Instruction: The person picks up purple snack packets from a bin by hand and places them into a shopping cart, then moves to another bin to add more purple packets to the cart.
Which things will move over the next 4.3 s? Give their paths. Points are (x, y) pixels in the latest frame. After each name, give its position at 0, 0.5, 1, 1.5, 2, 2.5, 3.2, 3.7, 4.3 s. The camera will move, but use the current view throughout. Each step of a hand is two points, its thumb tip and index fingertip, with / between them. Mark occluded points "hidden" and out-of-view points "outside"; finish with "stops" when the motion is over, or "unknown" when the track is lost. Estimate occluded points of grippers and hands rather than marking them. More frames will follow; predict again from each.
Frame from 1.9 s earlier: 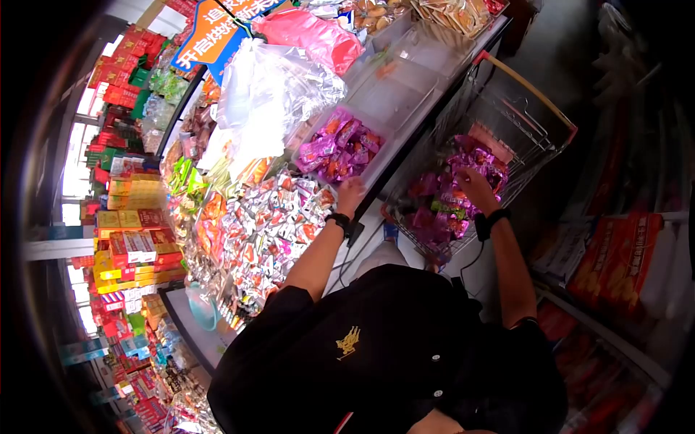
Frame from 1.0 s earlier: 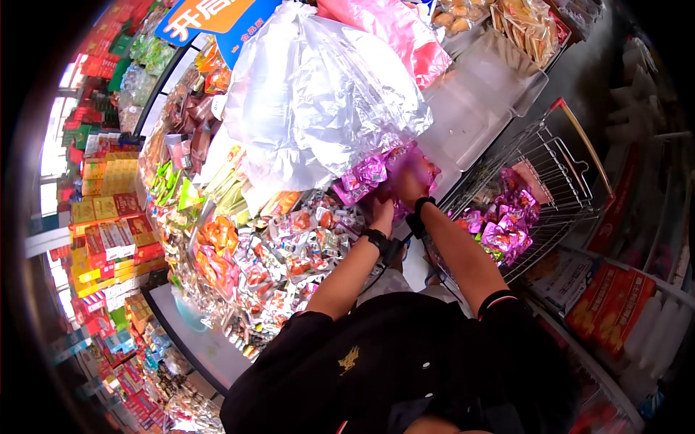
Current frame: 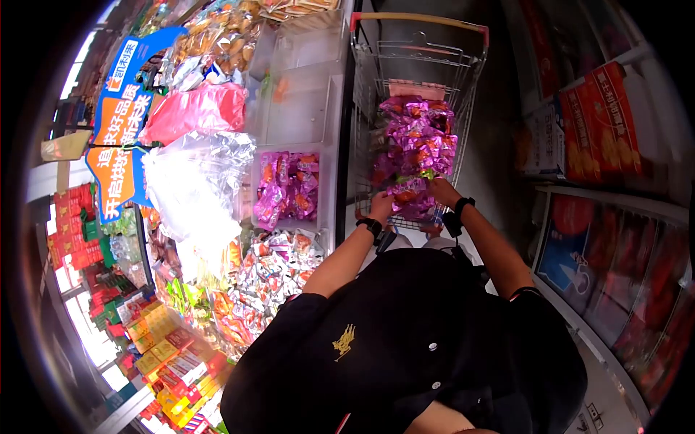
handful of purple snack packets: hidden hidden hidden hidden (290, 201) (289, 205) (390, 203) (410, 202) hidden
left hand: (394, 197)/(395, 194) (393, 214)/(393, 203) (333, 206)/(332, 203) (313, 207)/(311, 208) (300, 204)/(307, 200) (294, 207)/(301, 204) (382, 214)/(385, 211) (393, 202)/(395, 199) (369, 221)/(369, 223)
right hand: (429, 190)/(430, 193) (445, 187)/(446, 186) (389, 166)/(388, 162) (298, 185)/(297, 182) (279, 197)/(278, 192) (287, 202)/(290, 201) (400, 193)/(402, 187) (426, 196)/(425, 190) (400, 198)/(402, 195)

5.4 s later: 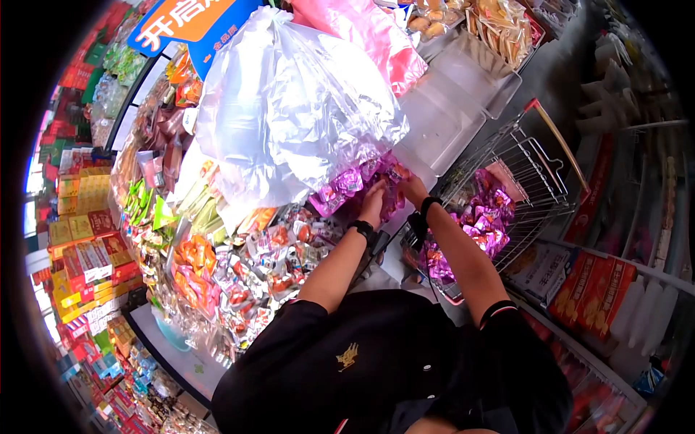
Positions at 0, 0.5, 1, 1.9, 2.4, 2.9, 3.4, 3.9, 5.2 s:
handful of purple snack packets: (391, 187) (392, 185) (425, 198) (508, 264) (513, 249) hidden hidden hidden hidden
handful of purple snack packets: hidden hidden hidden hidden hidden hidden hidden (376, 194) (474, 257)
left hand: (382, 190)/(386, 183) (382, 182)/(387, 178) (402, 195)/(405, 193) (494, 265)/(492, 254) (476, 244)/(477, 231) (446, 227)/(448, 226) (382, 202)/(388, 202) (393, 208)/(393, 206) (458, 261)/(460, 257)
right hand: (393, 181)/(395, 171) (398, 174)/(397, 171) (440, 206)/(437, 201) (506, 263)/(503, 263) (526, 254)/(522, 254) (500, 241)/(495, 239) (422, 194)/(419, 188) (385, 184)/(381, 178) (492, 258)/(489, 258)

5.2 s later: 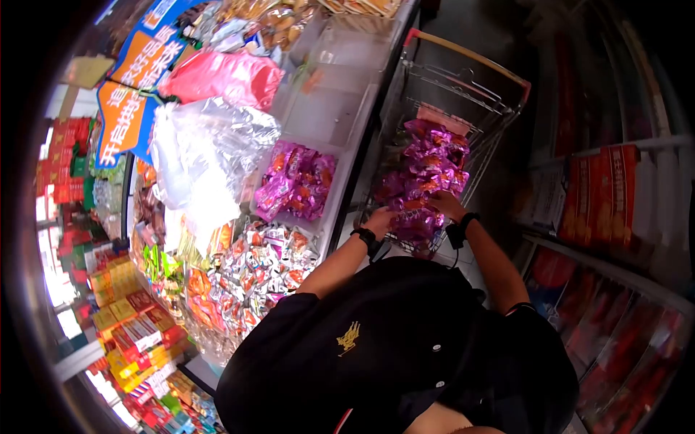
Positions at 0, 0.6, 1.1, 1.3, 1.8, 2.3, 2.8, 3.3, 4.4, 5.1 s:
handful of purple snack packets: (413, 206) (432, 190) hidden hidden hidden hidden hidden hidden hidden hidden
handful of purple snack packets: hidden hidden hidden hidden hidden (309, 184) (294, 180) (363, 180) (430, 189) hidden
left hand: (397, 216)/(399, 212) (412, 196)/(410, 182) (361, 199)/(363, 193) (329, 195)/(330, 192) (312, 190)/(317, 189) (326, 188)/(328, 189) (294, 184)/(305, 187) (354, 179)/(348, 177) (392, 196)/(393, 192) (305, 197)/(306, 194)
right hand: (428, 200)/(430, 201) (458, 197)/(454, 193) (416, 196)/(415, 194) (383, 192)/(381, 188) (322, 175)/(319, 172) (308, 179)/(310, 174) (289, 166)/(290, 174) (378, 174)/(375, 175) (453, 193)/(453, 187) (336, 177)/(335, 172)

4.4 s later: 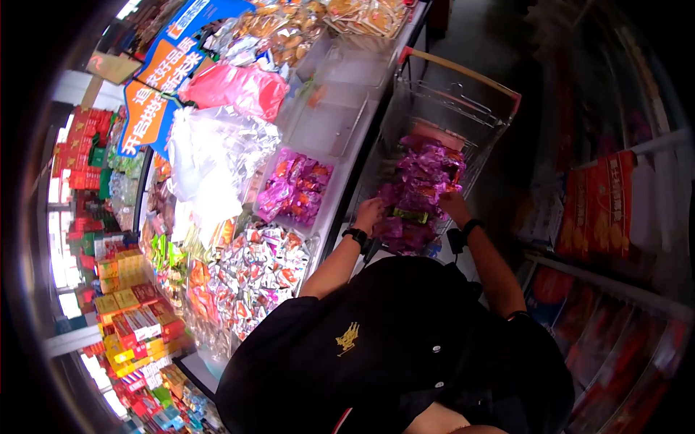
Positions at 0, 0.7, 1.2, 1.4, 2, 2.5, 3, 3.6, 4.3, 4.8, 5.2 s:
handful of purple snack packets: hidden hidden (301, 199) (302, 199) (308, 193) (393, 205) (423, 187) hidden hidden hidden hidden
handful of purple snack packets: hidden hidden hidden hidden hidden hidden hidden hidden (271, 190) (271, 191) (301, 189)
left hand: (382, 204)/(383, 201) (302, 201)/(303, 198) (299, 203)/(301, 199) (302, 202)/(305, 198) (302, 188)/(300, 188) (378, 199)/(380, 198) (402, 189)/(397, 181) (326, 208)/(327, 205) (269, 199)/(258, 198) (269, 201)/(263, 200) (294, 202)/(291, 197)
right hand: (439, 202)/(440, 196) (328, 182)/(328, 178) (288, 191)/(295, 188) (292, 192)/(299, 189) (308, 188)/(307, 188) (410, 203)/(411, 203) (445, 184)/(448, 178) (399, 193)/(400, 192) (296, 190)/(296, 186) (279, 189)/(279, 184) (316, 183)/(314, 176)

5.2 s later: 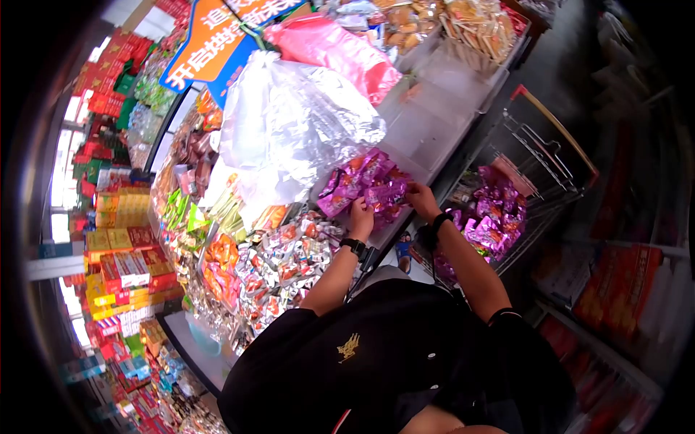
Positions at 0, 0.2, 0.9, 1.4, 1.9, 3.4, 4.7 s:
handful of purple snack packets: (386, 195) (416, 200) (501, 251) (508, 242) hidden hidden hidden
handful of purple snack packets: hidden hidden hidden hidden hidden (350, 199) (500, 239)
left hand: (370, 205)/(366, 198) (400, 207)/(398, 201) (480, 251)/(489, 246) (480, 245)/(489, 234) (421, 225)/(425, 217) (338, 196)/(350, 191) (481, 237)/(483, 235)
right hand: (407, 195)/(405, 186) (440, 207)/(440, 199) (519, 258)/(514, 253) (519, 252)/(517, 248) (488, 242)/(485, 237) (351, 189)/(348, 185) (514, 248)/(515, 239)

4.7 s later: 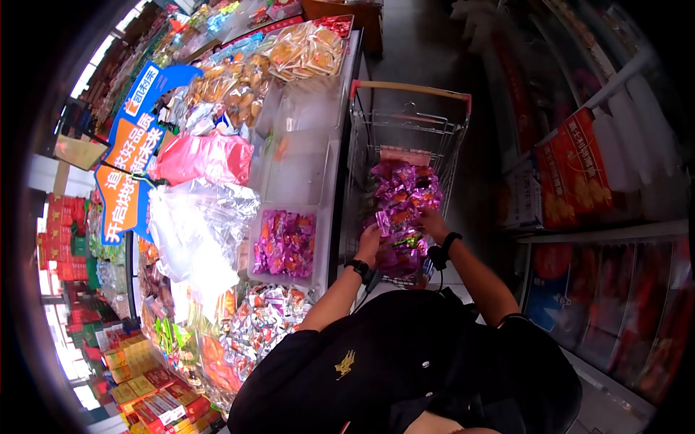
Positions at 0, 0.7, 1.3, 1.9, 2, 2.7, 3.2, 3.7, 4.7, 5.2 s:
left hand: (381, 230)/(385, 226) (355, 281)/(351, 277) (359, 271)/(357, 264) (360, 280)/(363, 280) (364, 280)/(367, 280) (361, 303)/(360, 300) (369, 290)/(368, 295) (362, 298)/(362, 297) (357, 274)/(356, 274) (373, 238)/(363, 237)
right hand: (417, 220)/(415, 211) (440, 238)/(440, 239) (424, 279)/(424, 276) (430, 289)/(432, 287) (435, 286)/(436, 284) (479, 284)/(483, 286) (478, 277)/(475, 282) (474, 279)/(473, 282) (477, 262)/(472, 270) (448, 224)/(453, 223)

